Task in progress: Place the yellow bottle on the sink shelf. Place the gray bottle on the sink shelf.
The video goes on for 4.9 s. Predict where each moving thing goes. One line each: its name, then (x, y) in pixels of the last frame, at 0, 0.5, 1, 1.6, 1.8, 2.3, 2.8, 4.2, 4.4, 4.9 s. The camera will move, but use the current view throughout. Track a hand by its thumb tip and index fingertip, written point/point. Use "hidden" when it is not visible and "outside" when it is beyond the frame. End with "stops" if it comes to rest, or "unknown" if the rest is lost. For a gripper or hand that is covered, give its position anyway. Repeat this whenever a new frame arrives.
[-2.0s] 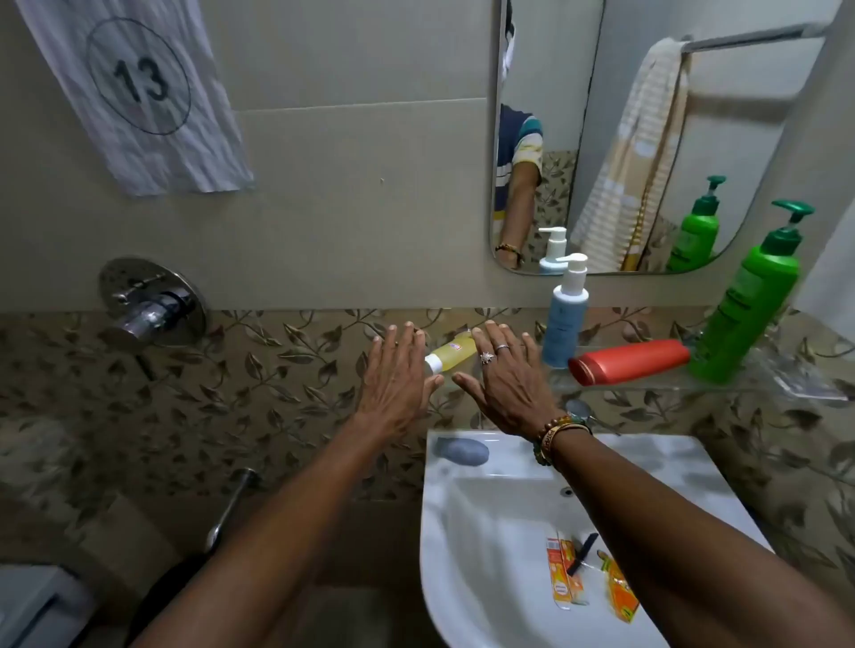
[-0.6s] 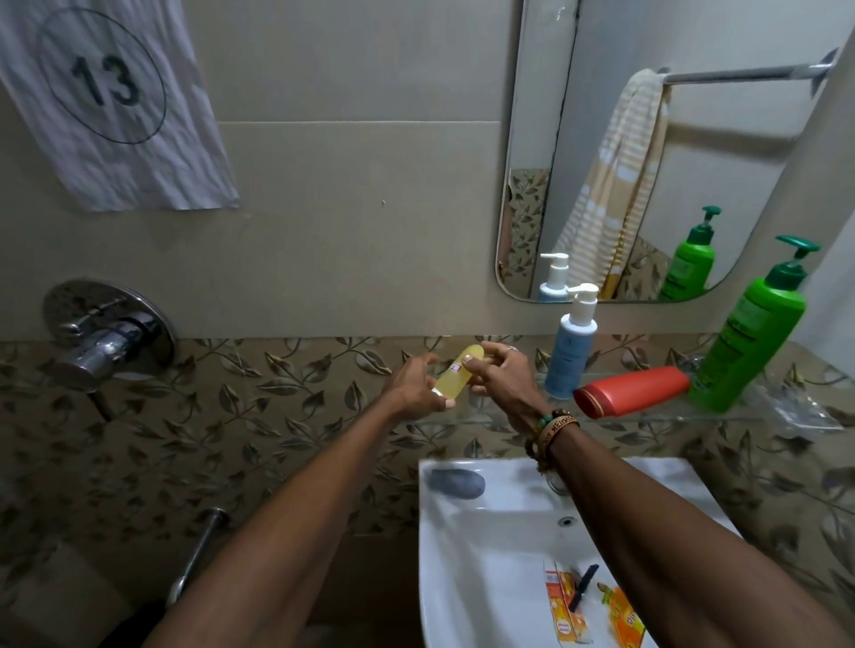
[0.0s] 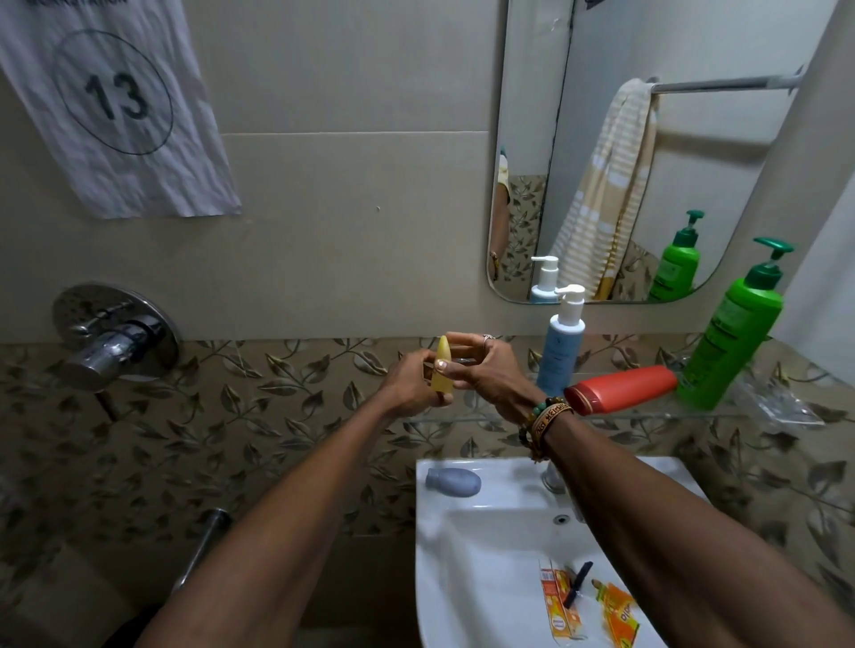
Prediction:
left hand: (453, 402)/(443, 364) (448, 406)/(438, 368) (445, 406)/(439, 366) (447, 405)/(443, 363) (445, 415)/(434, 362) (414, 411)/(416, 366) (431, 399)/(429, 375) (620, 465)/(613, 452) (657, 484)/(644, 471) (697, 513)/(682, 500)
right hand: (439, 368)/(442, 338) (435, 378)/(439, 346) (432, 376)/(436, 351) (434, 378)/(437, 355) (437, 378)/(448, 354) (473, 368)/(479, 371) (500, 396)/(505, 402) (700, 451)/(704, 473) (732, 475)/(737, 500) (777, 508)/(782, 537)

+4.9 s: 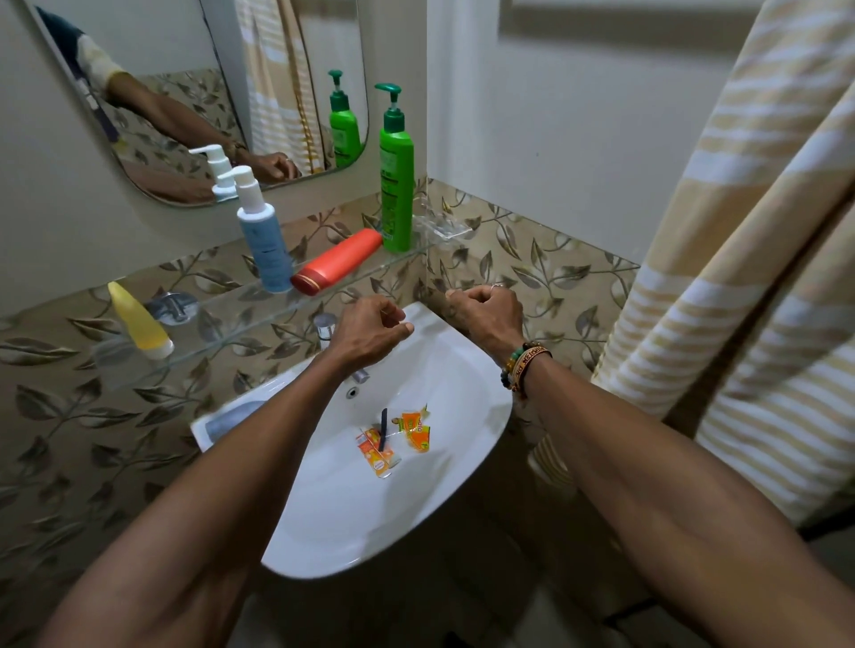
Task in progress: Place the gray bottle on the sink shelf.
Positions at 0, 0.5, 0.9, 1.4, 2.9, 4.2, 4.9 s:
small gray-blue bottle: (234, 421) (234, 421) (234, 421) (234, 421) (236, 418) (244, 388) (220, 285)
left hand: (410, 324)/(400, 321) (417, 342)/(406, 339) (380, 361)/(366, 351) (305, 391)/(289, 385) (218, 427)/(216, 415) (246, 413)/(228, 408) (238, 307)/(224, 301)
right hand: (449, 294)/(458, 311) (448, 318)/(457, 330) (394, 355)/(413, 342) (313, 391)/(326, 369) (249, 429)/(243, 414) (253, 407)/(244, 369) (222, 312)/(212, 288)

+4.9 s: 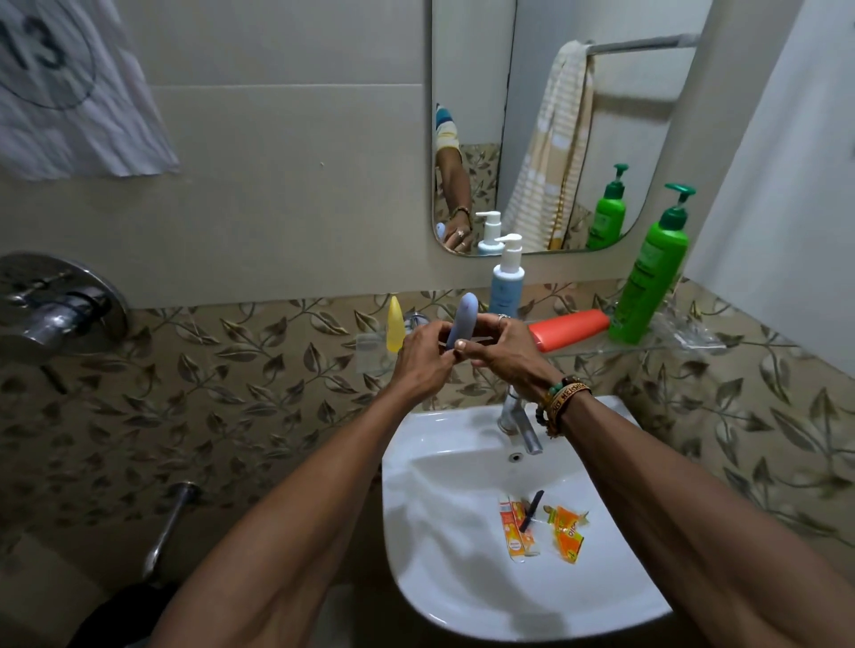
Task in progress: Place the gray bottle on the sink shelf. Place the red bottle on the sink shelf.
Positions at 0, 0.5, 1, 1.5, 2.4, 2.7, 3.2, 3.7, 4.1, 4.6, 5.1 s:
small gray-blue bottle: (464, 323) (458, 307) (451, 317) (447, 319) stops
left hand: (468, 345)/(458, 336) (455, 332)/(452, 313) (449, 336)/(445, 324) (442, 343)/(444, 329) (443, 359)/(433, 342) (452, 369)/(446, 362) (479, 399)/(473, 397) (530, 391)/(526, 389) (540, 385)/(535, 383) (541, 355)/(534, 351) (518, 346)/(510, 339)
right hand: (457, 346)/(457, 323) (452, 331)/(450, 308) (448, 337)/(447, 315) (447, 345)/(449, 321) (463, 359)/(474, 332) (467, 375)/(482, 352) (496, 408)/(511, 389) (549, 399)/(560, 381) (567, 400)/(574, 382) (576, 369)/(584, 354) (555, 359)/(563, 343)

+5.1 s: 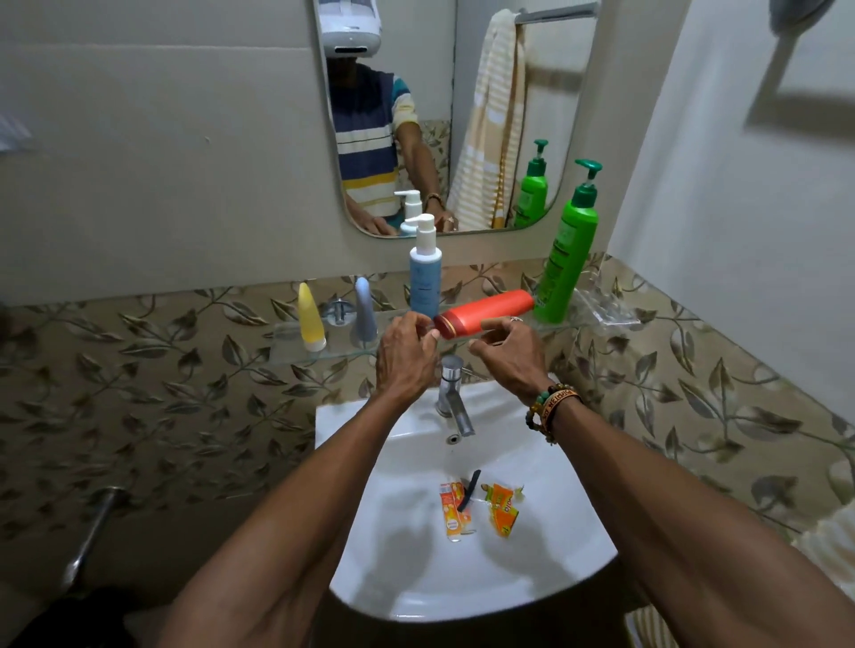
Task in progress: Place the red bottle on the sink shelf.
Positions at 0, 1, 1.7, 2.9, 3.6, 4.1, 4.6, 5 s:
left hand: (434, 331)/(428, 324) (427, 304)/(409, 275) (432, 300)/(412, 285) (461, 323)/(448, 308) (473, 326)/(455, 308) (472, 346)/(442, 329) (472, 350)/(445, 336) (474, 356)/(446, 344)
right hand: (472, 343)/(481, 326) (435, 286)/(435, 262) (428, 294)/(431, 272) (505, 290)/(509, 283) (511, 309)/(499, 289) (497, 330)/(478, 304) (499, 339)/(477, 307) (500, 347)/(476, 313)

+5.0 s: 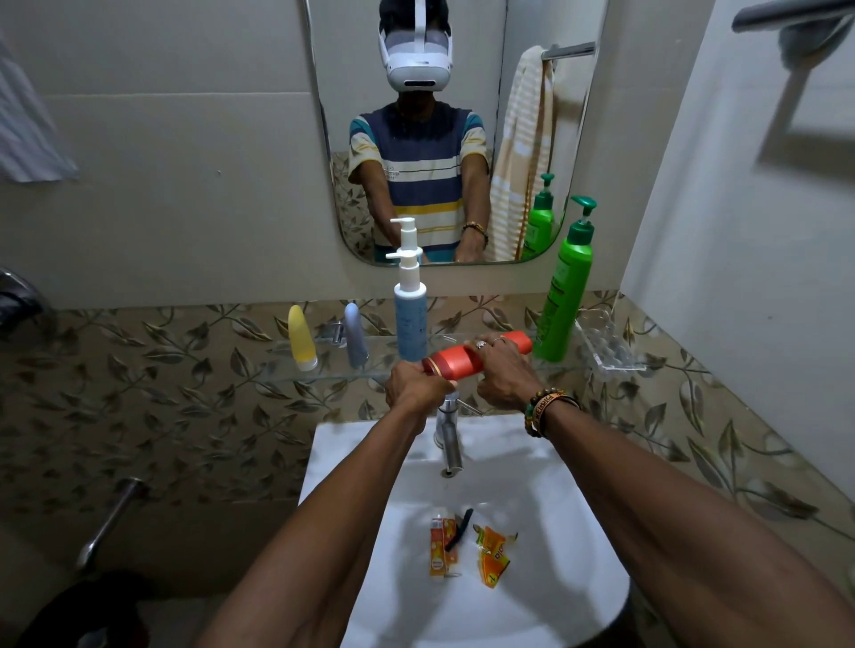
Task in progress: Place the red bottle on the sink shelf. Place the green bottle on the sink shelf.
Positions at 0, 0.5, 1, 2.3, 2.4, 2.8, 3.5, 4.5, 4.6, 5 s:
red shampoo bottle: (472, 355) (468, 352) (471, 325) (498, 305) (496, 303) (477, 304) stops
left hand: (456, 390)/(433, 374) (460, 377)/(440, 370) (450, 339)/(441, 318) (485, 348)/(503, 329) (487, 353)/(506, 332) (477, 349)/(488, 326) (472, 352)/(479, 330) (522, 357)/(527, 343) (530, 348)/(532, 325) (559, 320)/(531, 294)
right hand: (487, 383)/(467, 345) (488, 378)/(464, 336) (488, 345)/(479, 306) (497, 348)/(495, 315) (495, 349)/(493, 315) (484, 353)/(477, 314) (474, 358)/(476, 314) (617, 287)/(592, 313) (628, 285)/(600, 317) (624, 273)/(607, 284)

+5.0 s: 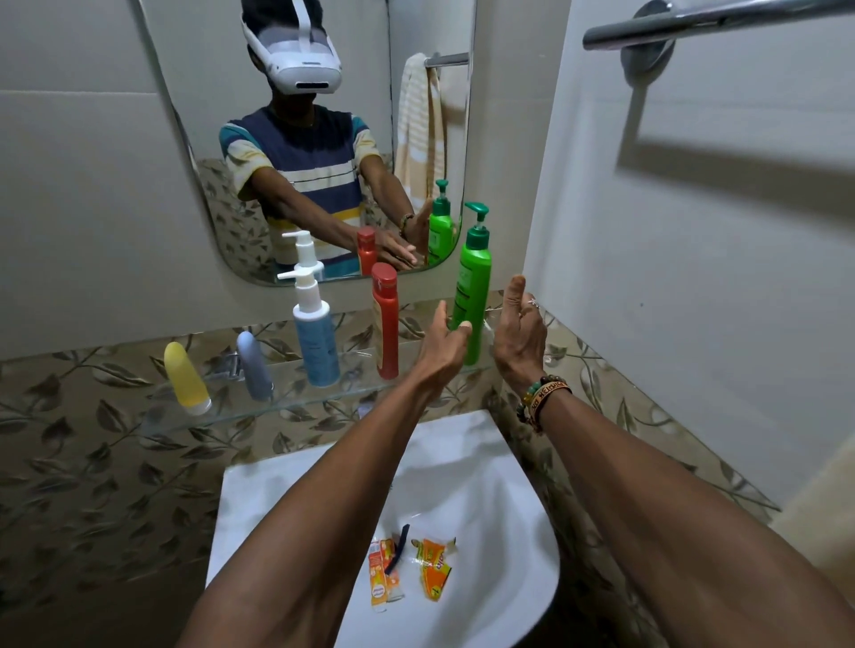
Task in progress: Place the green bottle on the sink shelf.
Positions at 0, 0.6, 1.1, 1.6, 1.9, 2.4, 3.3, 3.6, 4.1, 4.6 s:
green pump bottle: (470, 294) (471, 293) (472, 291) (448, 291) stops
left hand: (468, 325)/(440, 302) (469, 332)/(461, 309) (466, 339)/(459, 307) (446, 342)/(435, 308) (445, 345)/(431, 310) (448, 350)/(444, 323) (438, 356)/(423, 328) (431, 361)/(426, 345) (418, 375)/(418, 368) (383, 363)/(385, 370)
right hand: (520, 276)/(508, 285) (510, 280)/(472, 313) (497, 283)/(463, 330) (476, 283)/(437, 318) (472, 284)/(440, 324) (473, 293)/(468, 302) (481, 300)/(472, 314) (486, 303)/(472, 337) (472, 319)/(465, 356) (450, 321)/(444, 357)

